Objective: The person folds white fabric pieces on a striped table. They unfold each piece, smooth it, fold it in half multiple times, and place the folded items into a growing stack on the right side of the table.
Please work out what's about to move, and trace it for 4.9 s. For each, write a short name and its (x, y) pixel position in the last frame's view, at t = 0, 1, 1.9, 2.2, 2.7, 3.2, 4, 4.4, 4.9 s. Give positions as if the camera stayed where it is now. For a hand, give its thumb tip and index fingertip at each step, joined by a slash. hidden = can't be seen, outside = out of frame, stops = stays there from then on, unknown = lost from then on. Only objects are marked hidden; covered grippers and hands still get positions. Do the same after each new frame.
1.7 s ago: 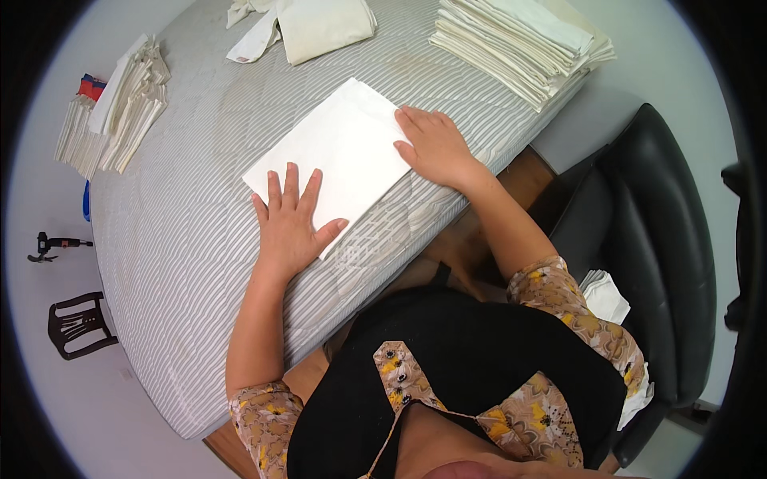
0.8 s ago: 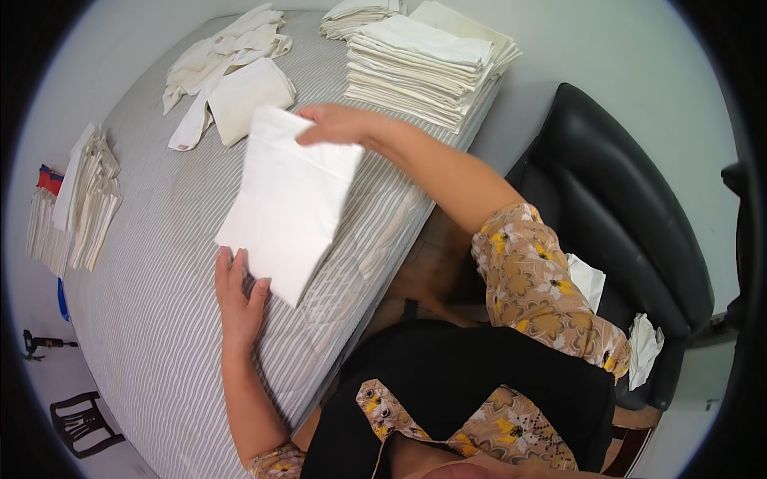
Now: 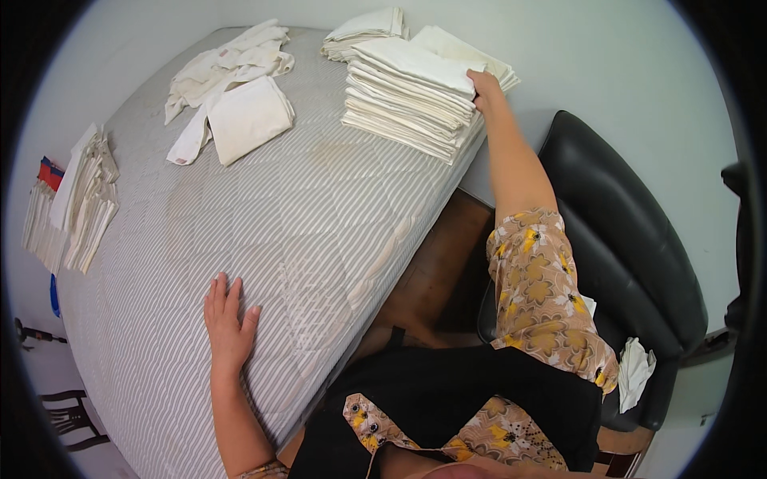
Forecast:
white pillowcase cloth: (249, 119) (249, 119) (242, 196) (247, 235) (229, 294) (224, 314) (223, 359) (251, 359) (257, 336)
left hand: (253, 311)/(236, 281) (259, 311)/(240, 282) (213, 297)/(192, 276) (217, 302)/(193, 273) (193, 402)/(180, 392) (190, 407)/(176, 403) (283, 449)/(291, 449) (274, 460)/(282, 455) (233, 445)/(210, 436)
right hand: (464, 70)/(467, 68) (299, 127)/(303, 117) (260, 276)/(257, 275) (265, 339)/(261, 332) (232, 310)/(222, 301) (235, 276)/(222, 262) (252, 259)/(227, 263) (325, 241)/(321, 249) (335, 237)/(318, 230)

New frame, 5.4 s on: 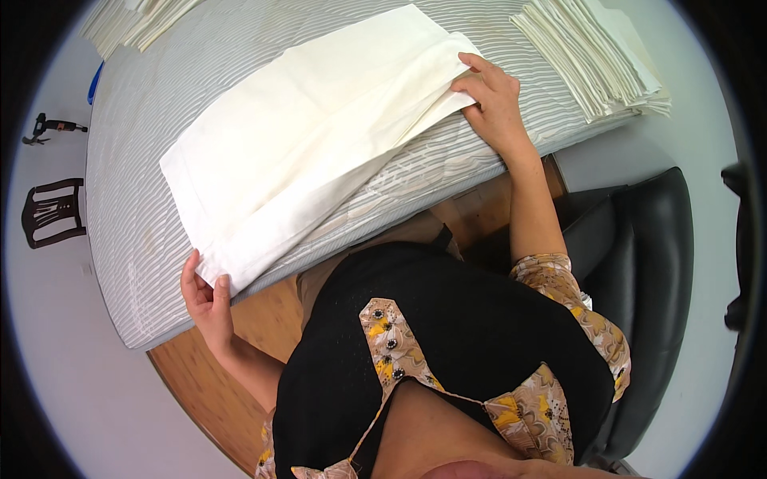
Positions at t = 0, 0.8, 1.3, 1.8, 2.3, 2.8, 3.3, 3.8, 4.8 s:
white pillowcase cloth: (318, 138) (313, 98) outside (239, 27) (258, 57) (264, 58) (278, 39) (272, 52) (253, 137)
left hand: (222, 276)/(196, 253) (124, 272)/(123, 273) unknown
right hand: (466, 100)/(456, 86) (525, 26)/(524, 19) unknown

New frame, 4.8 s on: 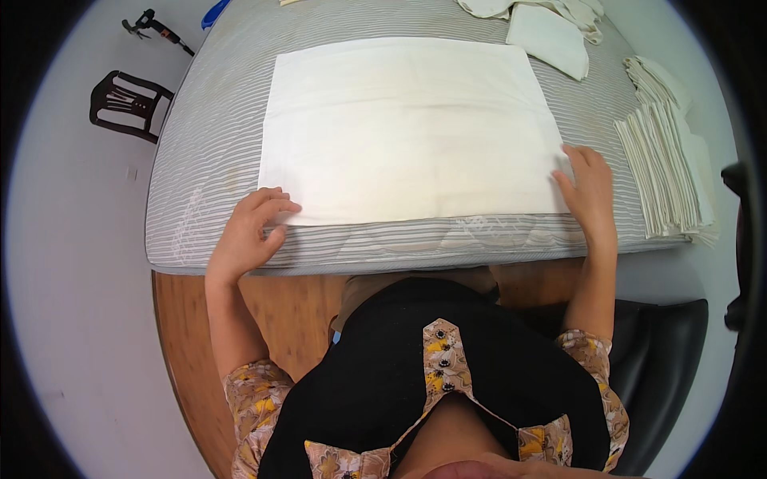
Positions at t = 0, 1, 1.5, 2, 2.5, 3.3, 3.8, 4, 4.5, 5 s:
white pillowcase cloth: (410, 129) (426, 139) (433, 139) (428, 136) (414, 147) (419, 144) (429, 130) (437, 130) (435, 134) (442, 157)
left hand: (281, 223)/(293, 204) (420, 147)/(423, 118) (418, 150)/(422, 119) (440, 113)/(430, 84) (405, 75)/(399, 61) (411, 61)/(406, 52) (402, 136)/(414, 110) (404, 204)/(415, 158) (268, 216)/(301, 191) (197, 214)/(208, 214)
right hand: (557, 174)/(565, 149) (427, 128)/(422, 104) (446, 106)/(449, 83) (460, 86)/(466, 70) (489, 84)/(501, 72) (461, 117)/(468, 92) (518, 208)/(516, 166) (556, 234)/(554, 188) (574, 196)/(568, 186) (622, 192)/(615, 187)

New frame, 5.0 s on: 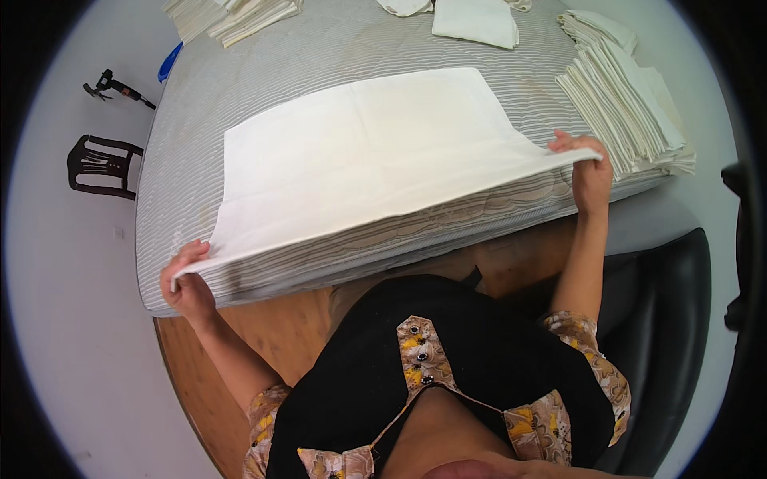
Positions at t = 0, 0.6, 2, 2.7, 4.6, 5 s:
white pillowcase cloth: (374, 156) (360, 133) (355, 121) (309, 167) (333, 159) (339, 164)
left hand: (180, 257)/(190, 255) (220, 143)/(220, 139) (215, 148)/(203, 134) (80, 177)/(77, 166) (309, 156)/(309, 131) (309, 160)/(304, 134)
right hand: (574, 142)/(565, 138) (469, 65)/(466, 65) (492, 58)/(486, 54) outside (329, 164)/(324, 132) (357, 142)/(367, 113)

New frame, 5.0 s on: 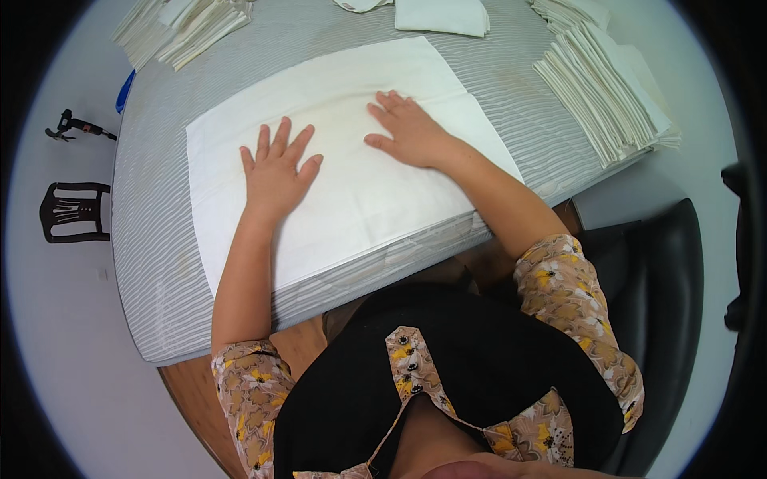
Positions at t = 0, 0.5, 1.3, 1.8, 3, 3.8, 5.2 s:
white pillowcase cloth: (348, 162) (342, 155) (343, 160) (340, 161) (346, 156) (337, 163) (329, 170)
left hand: (316, 160)/(306, 131) (259, 148)/(244, 131) (327, 111)/(324, 94) (310, 107)/(309, 89) (302, 279)/(278, 229) (223, 292)/(231, 277) (184, 213)/(164, 192)
right hand: (367, 138)/(372, 105) (423, 101)/(456, 79) (372, 82)/(374, 64) (333, 93)/(335, 69) (488, 217)/(478, 164) (531, 183)/(510, 173) (443, 77)/(438, 75)

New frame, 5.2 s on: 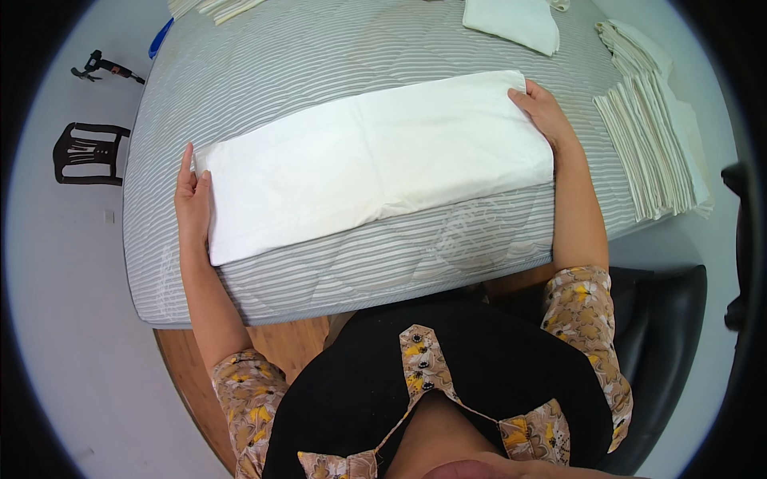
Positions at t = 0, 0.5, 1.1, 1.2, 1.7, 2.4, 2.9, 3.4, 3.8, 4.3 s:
white pillowcase cloth: (374, 156) (368, 157) (370, 155) (370, 155) (375, 149) (393, 150) (398, 153) (389, 159) (378, 160) (378, 157)
left hand: (206, 170)/(189, 143) (206, 174)/(190, 148) (204, 171)/(191, 144) (206, 170)/(193, 144) (286, 165)/(291, 134) (385, 203)/(370, 145) (383, 206)/(370, 146) (388, 211)/(374, 157) (333, 231)/(310, 180) (275, 218)/(254, 185)
right hand: (508, 90)/(501, 87) (505, 98)/(508, 90) (506, 95)/(509, 85) (505, 95)/(509, 85) (489, 93)/(496, 76) (407, 201)/(414, 195) (538, 163)/(544, 165) (531, 171)/(529, 164) (529, 163)/(538, 148) (482, 198)/(480, 163)

